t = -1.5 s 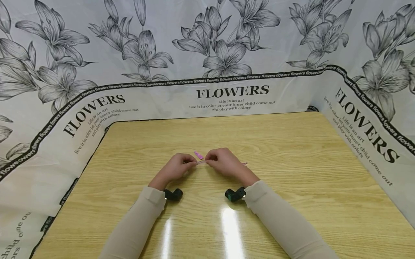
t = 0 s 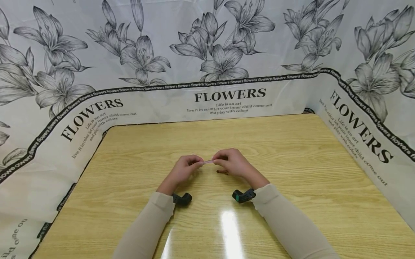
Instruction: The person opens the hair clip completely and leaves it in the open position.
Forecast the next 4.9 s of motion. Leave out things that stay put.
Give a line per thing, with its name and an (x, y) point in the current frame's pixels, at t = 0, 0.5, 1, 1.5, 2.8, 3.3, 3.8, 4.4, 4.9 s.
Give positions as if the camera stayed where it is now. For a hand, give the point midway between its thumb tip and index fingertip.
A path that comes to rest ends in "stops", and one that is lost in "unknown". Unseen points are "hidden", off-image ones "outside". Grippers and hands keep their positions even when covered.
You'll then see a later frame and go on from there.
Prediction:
pale lilac snap hair clip: (208, 162) (209, 163) (208, 164) (208, 164) (206, 168) (206, 170) (206, 172) stops
left hand: (210, 162) (210, 162) (210, 163) (210, 162) (208, 165) (208, 167) (209, 170) stops
right hand: (219, 161) (219, 162) (219, 163) (218, 163) (216, 167) (216, 169) (217, 172) stops

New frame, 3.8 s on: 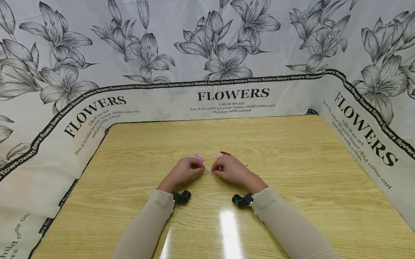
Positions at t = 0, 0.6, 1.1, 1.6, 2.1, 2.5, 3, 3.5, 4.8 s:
left hand: (211, 170) (211, 172) (212, 172) (211, 172) (212, 171) (211, 168) (208, 162) (204, 158) (203, 153)
right hand: (219, 171) (219, 173) (219, 173) (219, 173) (217, 172) (217, 169) (215, 164) (214, 161) (210, 158)

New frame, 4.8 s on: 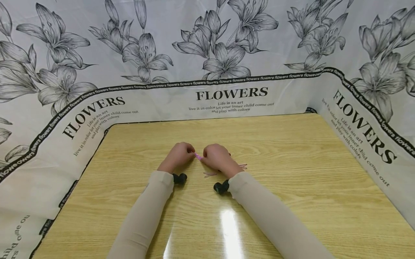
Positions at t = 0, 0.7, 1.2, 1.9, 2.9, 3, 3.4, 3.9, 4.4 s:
bright pink snap hair clip: (198, 157) (198, 156) (199, 155) (199, 154) (205, 153) (205, 153) (206, 154) (207, 156) (208, 158)
left hand: (202, 153) (202, 154) (201, 156) (202, 155) (207, 154) (208, 154) (209, 155) (209, 157) (210, 158)
right hand: (209, 158) (209, 159) (211, 157) (210, 153) (215, 152) (216, 152) (217, 154) (218, 156) (218, 158)

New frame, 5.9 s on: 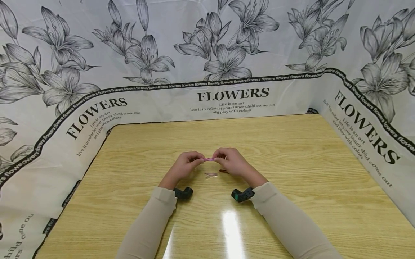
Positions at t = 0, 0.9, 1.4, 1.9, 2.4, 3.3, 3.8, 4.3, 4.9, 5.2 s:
bright pink snap hair clip: (209, 159) (209, 160) (209, 160) (209, 160) (209, 161) (209, 165) (210, 166) stops

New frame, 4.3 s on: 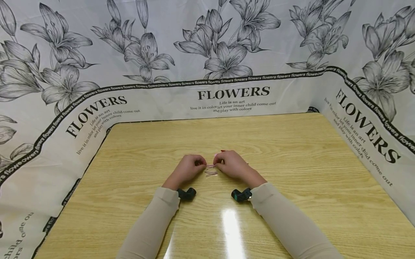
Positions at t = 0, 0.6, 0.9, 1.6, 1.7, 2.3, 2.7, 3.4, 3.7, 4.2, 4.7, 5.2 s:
left hand: (213, 165) (213, 166) (213, 166) (213, 165) (213, 165) (213, 165) (213, 163) (218, 156) (221, 154) stops
right hand: (221, 164) (221, 165) (221, 165) (221, 165) (221, 165) (222, 164) (223, 161) (226, 156) (228, 153) stops

